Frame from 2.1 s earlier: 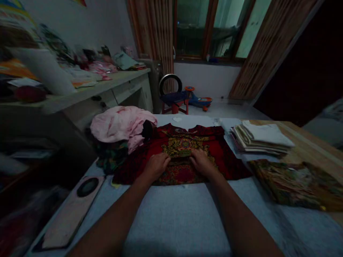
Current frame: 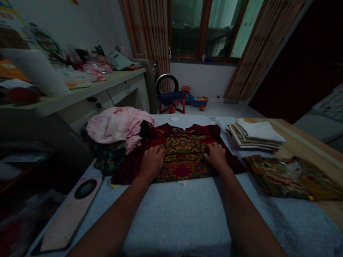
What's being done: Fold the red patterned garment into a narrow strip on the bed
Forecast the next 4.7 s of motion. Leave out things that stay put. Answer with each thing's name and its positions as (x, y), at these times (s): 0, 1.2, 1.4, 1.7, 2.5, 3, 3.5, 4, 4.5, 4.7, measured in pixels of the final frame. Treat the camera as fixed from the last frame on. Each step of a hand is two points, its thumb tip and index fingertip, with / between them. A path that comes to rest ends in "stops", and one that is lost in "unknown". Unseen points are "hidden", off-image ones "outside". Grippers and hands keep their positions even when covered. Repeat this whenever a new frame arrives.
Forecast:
red patterned garment: (181, 153) (180, 153) (181, 153) (181, 152) (182, 152) (183, 154) (184, 161) (186, 166) (185, 169) (185, 169)
left hand: (164, 155)/(164, 153) (154, 183)/(159, 183) (155, 180)/(158, 181) (153, 177)/(157, 173) (152, 173)/(157, 169) (148, 181)/(154, 177) (140, 198)/(151, 189) (139, 212)/(155, 202) (123, 183)/(117, 182) (124, 187)/(119, 187)
right hand: (205, 152)/(207, 149) (228, 174)/(219, 170) (226, 172)/(219, 170) (228, 173)/(219, 168) (225, 165)/(221, 165) (230, 170)/(225, 171) (236, 185)/(231, 186) (241, 192)/(235, 192) (212, 186)/(205, 182) (191, 187)/(185, 177)

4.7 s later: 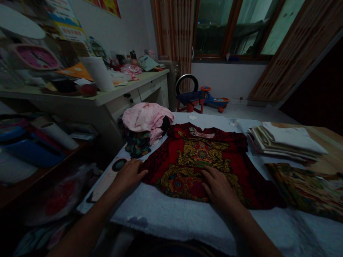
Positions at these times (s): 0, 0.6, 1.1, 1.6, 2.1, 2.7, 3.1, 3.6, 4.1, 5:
left hand: (147, 169)/(143, 169) (145, 169)/(151, 160) (149, 155)/(150, 163) (148, 157)/(149, 157) (157, 149)/(155, 149) (166, 155)/(170, 155) (167, 156)/(169, 156) (165, 144)/(166, 137) (160, 142)/(166, 140) (147, 157)/(146, 157)
right hand: (205, 181)/(200, 172) (204, 181)/(201, 170) (204, 181)/(201, 170) (204, 181)/(201, 170) (204, 181)/(201, 170) (204, 181)/(201, 170) (205, 181)/(201, 171) (193, 162)/(191, 155) (193, 163)/(191, 156) (193, 169)/(194, 167)

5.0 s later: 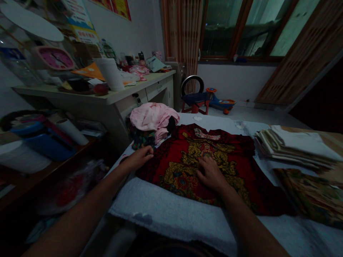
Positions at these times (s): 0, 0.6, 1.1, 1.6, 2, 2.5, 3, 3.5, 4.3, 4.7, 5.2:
left hand: (153, 156)/(152, 156) (153, 158)/(155, 157) (156, 159)/(156, 157) (173, 178)/(177, 165) (176, 173)/(178, 164) (176, 164)/(177, 159) (176, 164)/(175, 163) (174, 161)/(177, 157) (170, 162)/(173, 158) (171, 161)/(169, 161) (180, 173)/(184, 168)
right hand: (198, 170)/(199, 168) (199, 169)/(198, 170) (202, 169)/(202, 167) (204, 172)/(204, 167) (246, 175)/(241, 170) (256, 184)/(252, 181) (257, 184)/(253, 182) (257, 185)/(258, 182) (267, 184)/(261, 182) (248, 187)/(244, 185) (250, 189)/(248, 182)

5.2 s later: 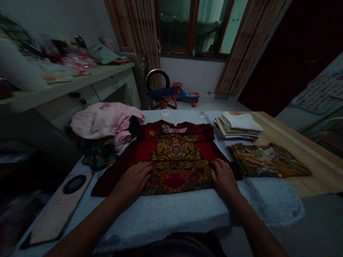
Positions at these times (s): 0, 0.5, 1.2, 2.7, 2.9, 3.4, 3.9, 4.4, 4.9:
left hand: (149, 175)/(153, 169) (154, 188)/(158, 171) (196, 187)/(199, 175) (204, 186)/(206, 170) (204, 185)/(205, 170) (205, 179)/(206, 170) (224, 167)/(234, 164) (221, 166)/(225, 162) (225, 171)/(232, 165)
right hand: (212, 169)/(211, 163) (205, 175)/(203, 164) (225, 161)/(224, 161) (225, 151)/(222, 152) (232, 159)/(228, 159) (237, 178)/(239, 173) (234, 176)/(230, 173) (234, 177)/(226, 165) (236, 173)/(239, 167)

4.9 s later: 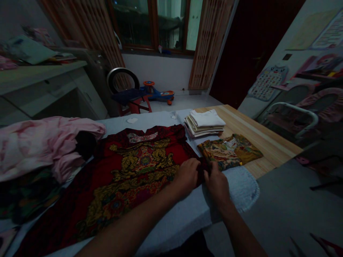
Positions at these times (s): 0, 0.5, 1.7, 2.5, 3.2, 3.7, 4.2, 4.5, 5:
left hand: (196, 173)/(201, 165) (198, 175)/(199, 164) (185, 170)/(192, 164) (152, 203)/(157, 181) (109, 203)/(110, 183) (103, 202)/(105, 183) (114, 193)/(117, 177) (121, 174)/(126, 167) (123, 156)/(125, 155)
right hand: (206, 171)/(208, 165) (206, 169)/(207, 166) (199, 179)/(192, 175) (171, 182)/(167, 172) (170, 182)/(168, 170) (165, 178)/(163, 167) (158, 176)/(154, 166) (152, 160)/(153, 163) (159, 139)/(159, 140)

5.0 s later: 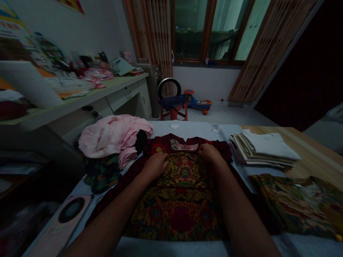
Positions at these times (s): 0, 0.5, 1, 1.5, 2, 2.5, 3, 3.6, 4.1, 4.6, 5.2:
left hand: (167, 162)/(168, 161) (163, 151)/(164, 149) (162, 141)/(163, 141) (162, 140)/(163, 141) (169, 145)/(167, 132) (168, 149)/(168, 142) (166, 145)/(167, 141) (163, 133)/(164, 134) (166, 132)/(167, 127) (177, 145)/(176, 139) (174, 156)/(175, 157)
right hand: (201, 153)/(200, 154) (199, 150)/(195, 145) (199, 145)/(197, 144) (199, 144)/(197, 140) (196, 148)/(197, 133) (209, 144)/(208, 140) (209, 144)/(208, 143) (211, 134)/(208, 133) (207, 134)/(206, 127) (214, 138)/(215, 137) (206, 145)/(206, 147)

